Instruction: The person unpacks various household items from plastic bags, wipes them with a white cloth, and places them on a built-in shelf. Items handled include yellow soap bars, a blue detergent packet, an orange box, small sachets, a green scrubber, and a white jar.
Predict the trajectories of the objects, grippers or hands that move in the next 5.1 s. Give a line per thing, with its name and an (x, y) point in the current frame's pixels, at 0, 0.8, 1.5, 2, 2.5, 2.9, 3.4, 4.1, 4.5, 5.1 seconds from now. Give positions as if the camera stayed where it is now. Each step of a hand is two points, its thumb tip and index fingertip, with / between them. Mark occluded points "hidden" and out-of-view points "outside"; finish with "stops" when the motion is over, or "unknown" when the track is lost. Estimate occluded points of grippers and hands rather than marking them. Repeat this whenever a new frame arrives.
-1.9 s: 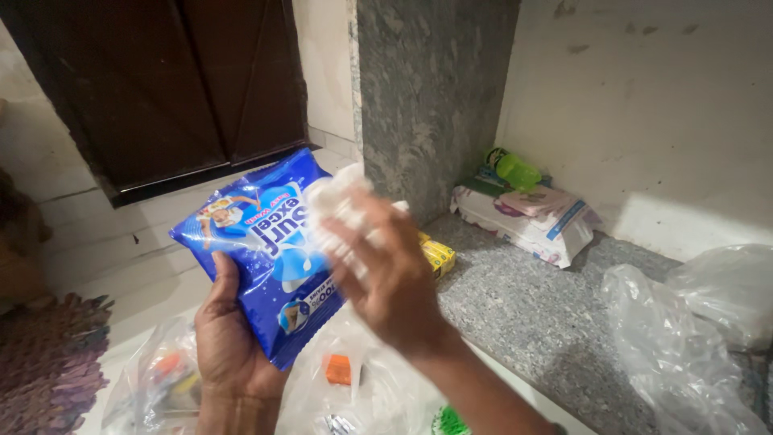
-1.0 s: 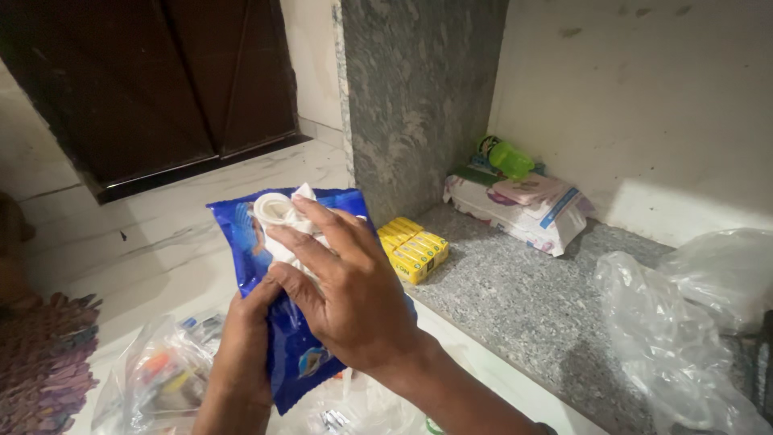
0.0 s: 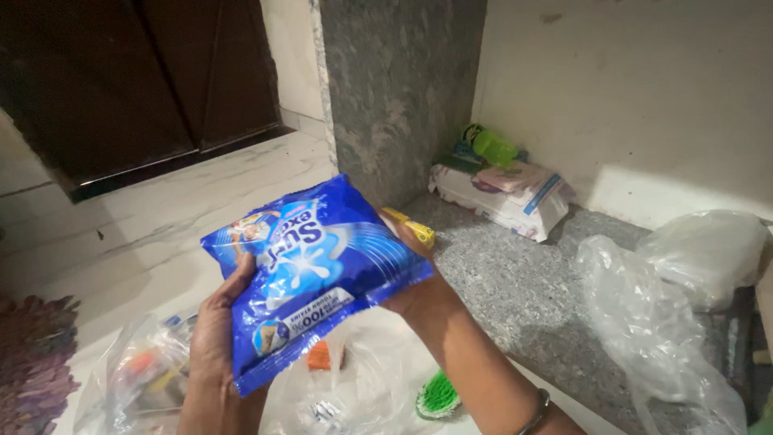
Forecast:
blue Surf Excel detergent packet: (308, 272) (292, 277) (336, 276) (455, 262) (468, 277) (459, 270) (477, 247) (480, 236) (479, 241) (483, 251)
white cloth: hidden hidden (237, 309) (386, 335) (403, 315) (390, 314) (429, 271) (441, 269) (449, 274) (343, 348)
left hand: (246, 253)/(270, 244) (238, 262)/(270, 256) (254, 285)/(236, 282) (378, 307)/(367, 291) (422, 326)/(412, 287) (410, 321)/(395, 288) (446, 284)/(435, 250) (459, 280)/(450, 252) (460, 288)/(454, 256) (332, 367)/(352, 315)
right hand: (382, 208)/(345, 210) (354, 215)/(321, 225) (368, 243)/(351, 255) (482, 247)/(468, 253) (470, 306)/(465, 279) (458, 311)/(456, 281) (479, 273)/(472, 252) (488, 262)/(479, 241) (483, 268)/(474, 253) (379, 343)/(370, 355)

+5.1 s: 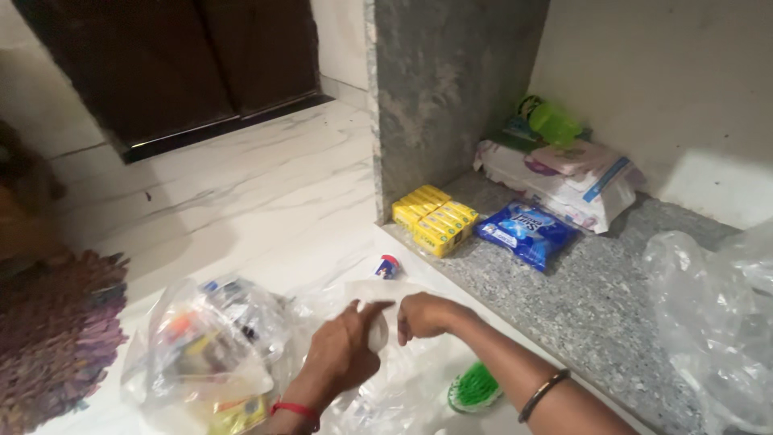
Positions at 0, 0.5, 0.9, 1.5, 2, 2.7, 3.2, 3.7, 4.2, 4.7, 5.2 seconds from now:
white cloth: (378, 332) hidden hidden hidden (325, 335) (292, 273) (289, 274) (265, 262) (311, 297) (254, 265) (318, 284)
small orange box: (359, 333) (358, 336) (350, 333) (354, 344) (375, 327) (328, 270) (324, 286) (297, 307) (340, 288) (301, 283) (351, 246)
clear plastic bag: (380, 356) (371, 354) (359, 340) (365, 365) (429, 400) stops
left hand: (366, 351)/(390, 298) (334, 391)/(345, 337) (338, 377)/(332, 316) (346, 377)/(324, 321) (323, 315)/(323, 311) (304, 266)/(333, 277) (294, 265)/(319, 268) (251, 259)/(273, 246) (284, 262)/(314, 246) (264, 258)/(290, 231) (332, 270)/(350, 269)
right hand: (414, 328)/(403, 339) (391, 341)/(373, 338) (361, 345)/(357, 321) (355, 346)/(379, 323) (374, 324)/(388, 273) (322, 283)/(343, 247) (321, 290)/(329, 267) (278, 309)/(299, 276) (352, 246)/(346, 243) (321, 260)/(325, 237) (342, 260)/(367, 208)

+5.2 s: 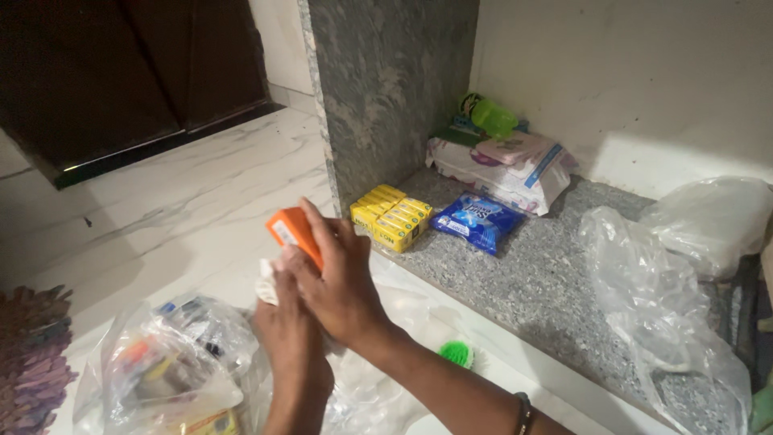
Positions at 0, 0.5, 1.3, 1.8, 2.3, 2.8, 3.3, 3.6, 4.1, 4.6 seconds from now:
white cloth: (269, 282) (360, 302) (337, 285) (300, 313) outside outside outside outside outside outside
small orange box: (296, 239) (379, 266) (370, 198) stops
bunch of small silver-white sachets: (327, 393) (327, 393) (327, 393) (327, 393) (328, 393) (321, 410) (367, 385) (357, 379) (357, 379) (325, 394)
clear plastic bag: (380, 369) (380, 369) (380, 369) (380, 369) (324, 367) (334, 356) (321, 379) (326, 364) (306, 350) (314, 364)
left hand: (280, 265)/(300, 264) (346, 270)/(359, 271) (322, 252)/(332, 254) (305, 304)/(304, 304) (316, 422)/(326, 410) outside/(309, 432) (310, 431)/(302, 434) (305, 397)/(287, 409) (296, 404)/(296, 362) (285, 426)/(296, 378)
right hand: (289, 254)/(309, 202) (375, 254)/(382, 249) (370, 224)/(365, 212) (374, 319)/(362, 331) (346, 386)/(335, 381) (325, 420)/(343, 391) (362, 382)/(372, 365) (336, 390)/(318, 389) (305, 419)/(303, 378) (327, 386)/(328, 374)

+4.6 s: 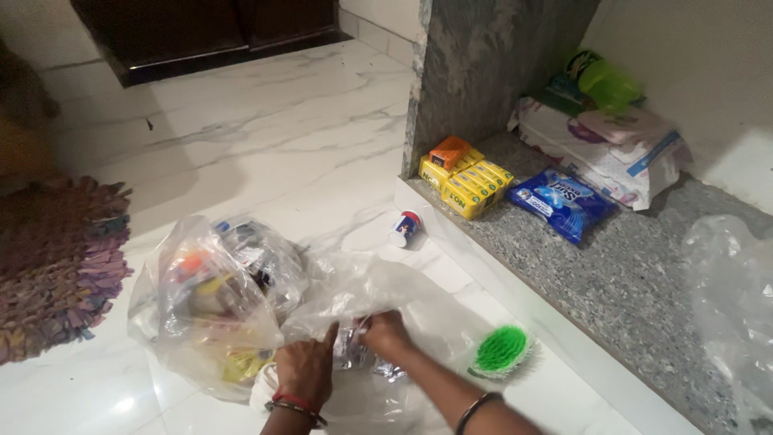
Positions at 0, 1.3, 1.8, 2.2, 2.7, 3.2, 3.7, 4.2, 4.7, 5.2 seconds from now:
white cloth: (265, 387) (259, 412) (274, 402) (260, 396) (242, 384) (255, 397) (262, 405) (262, 411) (262, 410) (275, 409)
bunch of small silver-white sachets: (360, 348) (390, 356) (376, 366) (390, 352) (397, 325) (371, 365) (369, 360) (367, 366) (374, 369) (376, 373)
left hand: (315, 369)/(331, 324) (313, 386)/(315, 347) (331, 379)/(333, 379) (319, 369)/(320, 317) (313, 350)/(293, 291) (318, 363)/(314, 335) (319, 378)/(320, 373) (316, 383)/(319, 380) (322, 384)/(328, 376) (343, 374)/(350, 363)
right hand: (359, 338)/(361, 327) (335, 355)/(336, 339) (391, 385)/(397, 342) (408, 349)/(407, 337) (397, 329)/(395, 307) (396, 362)/(397, 331) (401, 341)/(407, 332) (386, 350)/(383, 341) (390, 348)/(390, 348) (387, 360)/(396, 343)

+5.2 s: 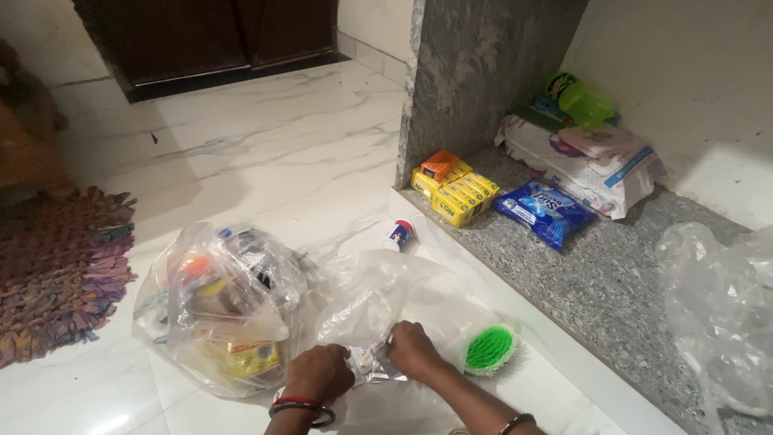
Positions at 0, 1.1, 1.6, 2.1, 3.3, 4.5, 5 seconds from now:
white cloth: (278, 398) (270, 397) (271, 398) (267, 401) (286, 377) (376, 388) (376, 388)
bunch of small silver-white sachets: (372, 361) (357, 361) (360, 369) (351, 371) (429, 321) (383, 290) (382, 298)
clear plastic bag: (386, 329) (388, 330) (389, 333) (387, 341) (394, 328) (429, 370) (429, 370)
left hand: (342, 365)/(348, 356) (328, 368)/(327, 366) (324, 371)/(324, 373) (321, 376)/(320, 377) (348, 347)/(350, 336) (349, 273)/(389, 283) (333, 272)/(384, 272)
right hand: (384, 353)/(392, 338) (365, 378)/(377, 334) (369, 385)/(371, 351) (359, 385)/(357, 353) (422, 311)/(424, 297) (387, 281)/(386, 262) (397, 240)/(400, 236)

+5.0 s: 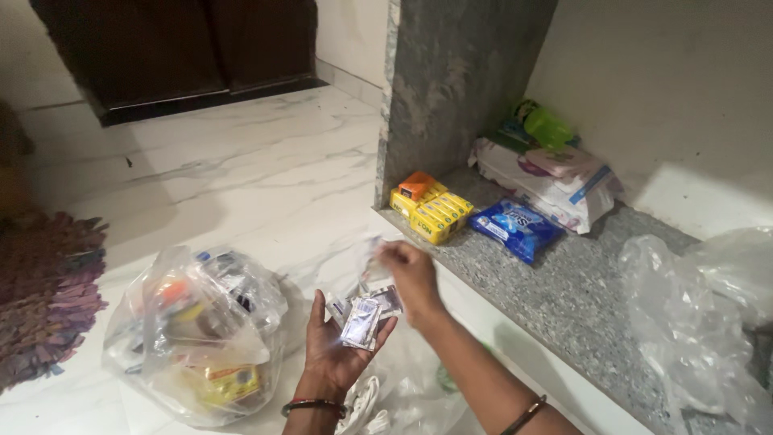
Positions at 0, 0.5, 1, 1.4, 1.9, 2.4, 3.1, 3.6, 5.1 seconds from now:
bunch of small silver-white sachets: (364, 314) (349, 301) (351, 300) (353, 292) (346, 303) (352, 297) (372, 309) (376, 294) (360, 307)
left hand: (315, 291)/(365, 289) (295, 291)/(341, 276) (319, 296)/(347, 274) (312, 286)/(345, 265) (302, 284)/(348, 272) (307, 279)/(355, 269) (372, 293)/(388, 285) (363, 286)/(379, 280) (348, 281)/(359, 271)
right hand: (377, 257)/(379, 254) (366, 277)/(370, 276) (377, 242)/(384, 238) (372, 247)/(376, 243) (347, 282)/(352, 268) (360, 269)/(372, 263) (369, 262)/(370, 251) (392, 241)/(386, 232) (363, 287)/(362, 275)

